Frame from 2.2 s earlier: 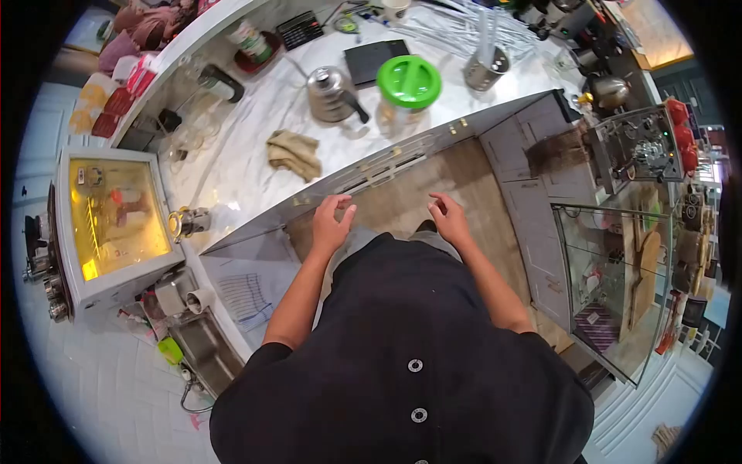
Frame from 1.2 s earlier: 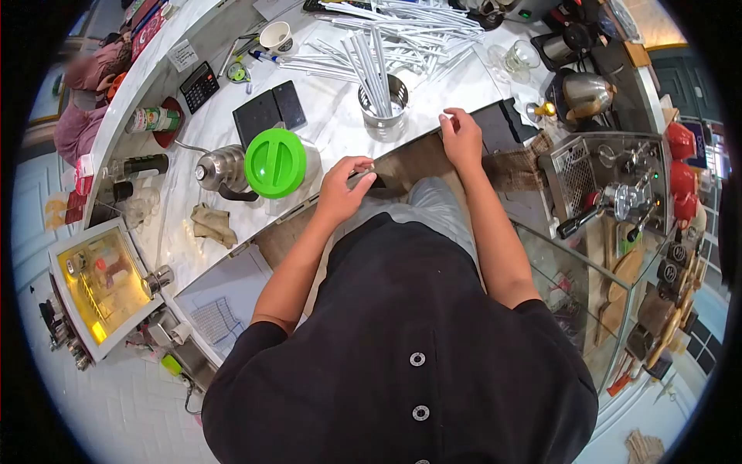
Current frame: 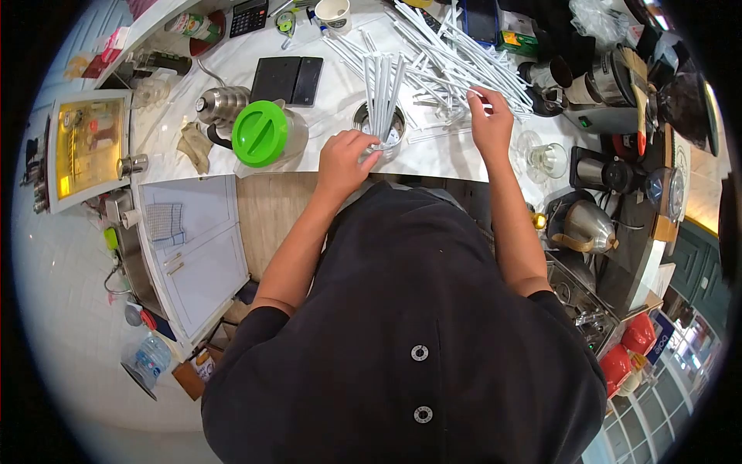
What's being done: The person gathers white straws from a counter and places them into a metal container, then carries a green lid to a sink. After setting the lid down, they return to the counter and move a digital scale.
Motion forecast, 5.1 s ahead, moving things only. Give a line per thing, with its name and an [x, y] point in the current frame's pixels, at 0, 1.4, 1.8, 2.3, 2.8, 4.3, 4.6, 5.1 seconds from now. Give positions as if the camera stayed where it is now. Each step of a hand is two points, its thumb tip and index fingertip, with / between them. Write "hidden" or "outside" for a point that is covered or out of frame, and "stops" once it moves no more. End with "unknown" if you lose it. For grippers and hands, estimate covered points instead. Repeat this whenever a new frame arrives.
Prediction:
white wrapped straw: [464, 92] [476, 95] [477, 86] [461, 77] [435, 68] hidden hidden hidden
white wrapped straw: hidden [378, 72] [386, 117] [339, 151] [239, 131] hidden hidden hidden
white wrapped straw: hidden hidden [399, 95] [381, 121] [381, 121] [381, 121] [392, 100] [406, 92]
left hand: [379, 155]/[375, 143] [400, 99]/[394, 104] [404, 121]/[396, 129] [336, 160]/[331, 162] [218, 152]/[208, 154] [291, 58]/[292, 53] [306, 78]/[309, 69] [352, 111]/[352, 94]
right hand: [469, 95]/[471, 91] [513, 84]/[514, 82] [524, 71]/[522, 70] [515, 57]/[514, 55] [516, 46]/[516, 43] [410, 119]/[424, 108] [419, 103]/[431, 95] [432, 88]/[445, 81]

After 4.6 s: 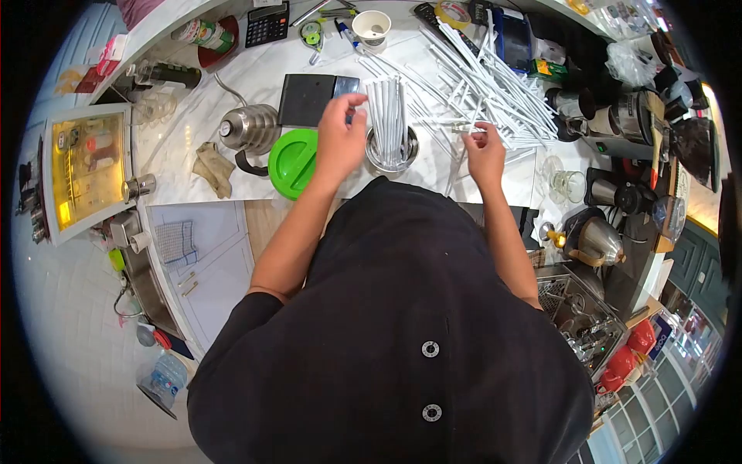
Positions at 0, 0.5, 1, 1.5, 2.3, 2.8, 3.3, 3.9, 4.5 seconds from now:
metal straw container: [392, 148] [426, 159] [431, 164] stops
white wrapped straw: [461, 151] [474, 143] [490, 142] [499, 147] [517, 161] [514, 161] [465, 141] stops
white wrapped straw: hidden hidden hidden [397, 78] [393, 83] [372, 127] [411, 154] [403, 129] [403, 129]
left hand: [359, 110]/[361, 99] [405, 146]/[403, 128] [403, 110]/[407, 104] [416, 114]/[420, 108] [368, 77]/[366, 71] [403, 156]/[404, 143] [414, 158]/[398, 122] [396, 110]/[397, 99] [397, 109]/[403, 102]
right hand: [464, 136]/[474, 127] [480, 125]/[491, 117] [487, 127]/[496, 120] [496, 132]/[505, 125] [521, 151]/[532, 144] [516, 161]/[531, 151] [525, 137]/[525, 128] [477, 132]/[480, 126] [552, 120]/[558, 108]

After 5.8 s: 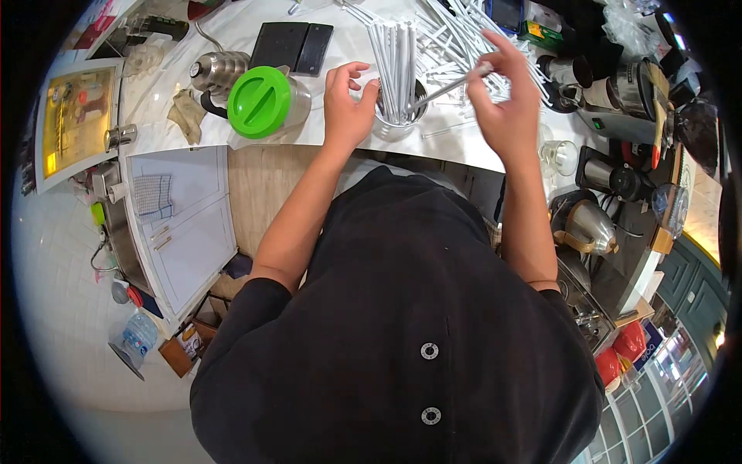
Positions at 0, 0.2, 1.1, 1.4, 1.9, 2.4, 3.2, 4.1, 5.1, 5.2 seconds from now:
white wrapped straw: [450, 87] [432, 82] [432, 73] [432, 73] [432, 73] [432, 73] hidden hidden hidden hidden
white wrapped straw: hidden hidden hidden hidden hidden [362, 11] [320, 53] hidden hidden hidden
white wrapped straw: hidden hidden hidden hidden hidden [462, 72] [502, 84] [391, 69] hidden hidden
left hand: [378, 83]/[368, 71] [380, 77]/[366, 63] [343, 69]/[346, 49] [386, 50]/[391, 41] [377, 58]/[381, 54] [377, 44]/[384, 37] [318, 48]/[313, 44] [335, 118]/[327, 110] [407, 82]/[411, 74] [407, 79]/[410, 75]
right hand: [474, 75]/[489, 34] [439, 70]/[457, 33] [461, 68]/[465, 64] [445, 89]/[448, 77] [456, 85]/[456, 79] [460, 78]/[460, 70] [528, 86]/[551, 87] [391, 92]/[396, 79] [453, 135]/[453, 134] [452, 134]/[452, 132]

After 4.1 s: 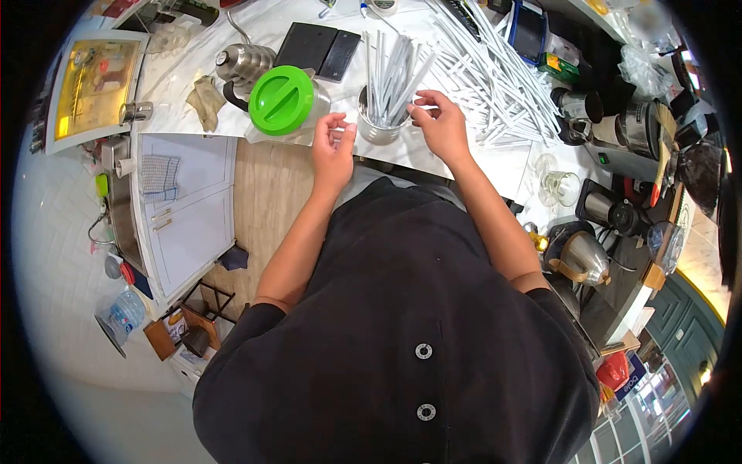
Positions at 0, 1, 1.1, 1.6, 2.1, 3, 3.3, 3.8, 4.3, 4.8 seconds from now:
white wrapped straw: hidden [476, 150] [477, 149] [499, 129] [467, 80] [380, 66] hidden hidden hidden hidden
white wrapped straw: hidden hidden hidden [419, 88] [307, 92] [326, 63] hidden hidden hidden hidden
white wrapped straw: hidden hidden hidden hidden hidden hidden hidden hidden [497, 136] [508, 115]
left hand: [353, 127]/[347, 117] [425, 100]/[430, 93] [426, 97]/[428, 93] [455, 113]/[456, 106] [288, 84]/[284, 73] [325, 46]/[322, 43] [304, 54]/[290, 40] [435, 132]/[440, 115] [454, 115]/[455, 104] [447, 108]/[445, 99]
right hand: [410, 109]/[416, 97] [463, 156]/[463, 155] [462, 156]/[462, 154] [505, 125]/[508, 120] [477, 71]/[481, 64] [378, 76]/[383, 77] [428, 99]/[431, 98] [506, 140]/[508, 136] [496, 145]/[494, 137] [509, 116]/[511, 106]

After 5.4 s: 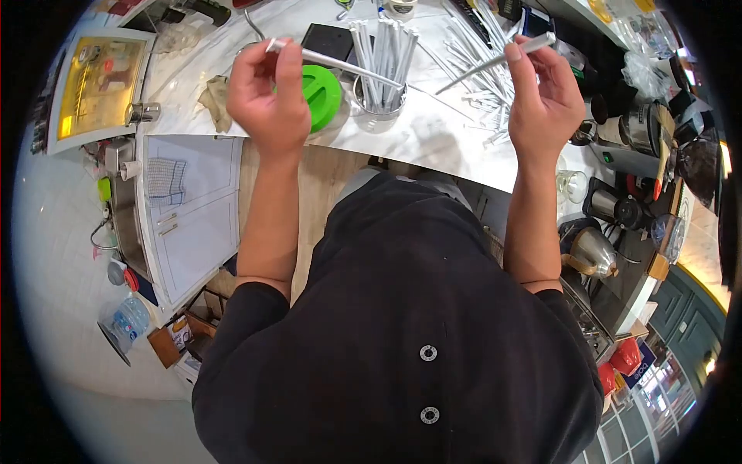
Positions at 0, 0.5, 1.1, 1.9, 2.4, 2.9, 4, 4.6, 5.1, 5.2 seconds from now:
white wrapped straw: [336, 64] [357, 67] hidden hidden hidden hidden hidden hidden hidden hidden
white wrapped straw: [496, 61] [390, 70] hidden hidden hidden hidden hidden hidden hidden hidden
left hand: [299, 48]/[284, 45] [356, 45]/[346, 40] [371, 51]/[362, 51] [420, 132]/[419, 120] [411, 143]/[410, 134] [372, 119]/[369, 109] [353, 71]/[345, 53] [380, 65]/[365, 58] [355, 65]/[343, 40] [360, 74]/[345, 48]
right hand: [506, 51]/[514, 42] [388, 64]/[399, 55] [386, 60]/[395, 61] [482, 115]/[488, 113] [446, 99]/[450, 94] [398, 68]/[408, 74] [397, 74]/[416, 61] [384, 59]/[394, 49] [417, 71]/[431, 54] [450, 88]/[462, 73]

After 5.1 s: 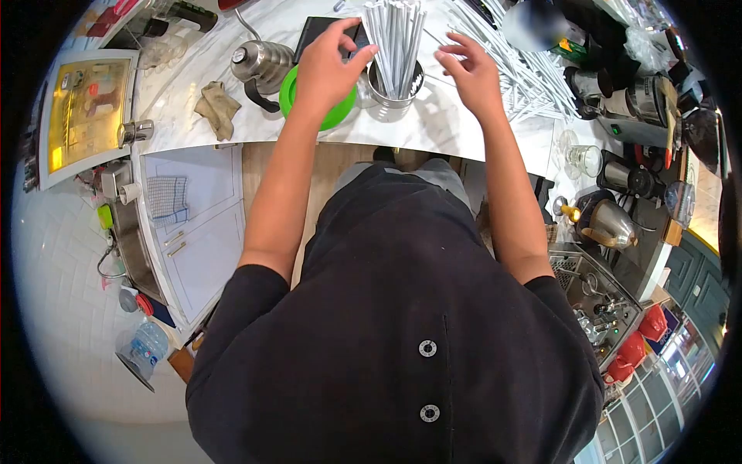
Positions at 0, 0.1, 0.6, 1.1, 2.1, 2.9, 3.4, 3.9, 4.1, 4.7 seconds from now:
white wrapped straw: [443, 81] [443, 81] [443, 81] [454, 78] [357, 43] hidden hidden hidden hidden hidden
white wrapped straw: hidden hidden [515, 105] [519, 103] [458, 39] hidden hidden hidden hidden hidden
white wrapped straw: hidden hidden hidden hidden hidden hidden hidden [490, 74] [491, 72] [482, 58]
left hand: [373, 52]/[356, 27] [383, 61]/[362, 34] [472, 107]/[479, 97] [473, 95]/[476, 94] [343, 40]/[338, 33] [373, 48]/[350, 30] [486, 91]/[482, 79] [488, 80]/[478, 75] [490, 74]/[480, 69] [479, 61]/[471, 55]
right hand: [437, 55]/[446, 37] [469, 71]/[478, 55] [519, 127]/[514, 117] [518, 122]/[517, 117] [485, 29]/[493, 20] [450, 57]/[456, 49] [510, 116]/[510, 105] [512, 113]/[512, 108] [515, 108]/[514, 103] [537, 89]/[538, 81]

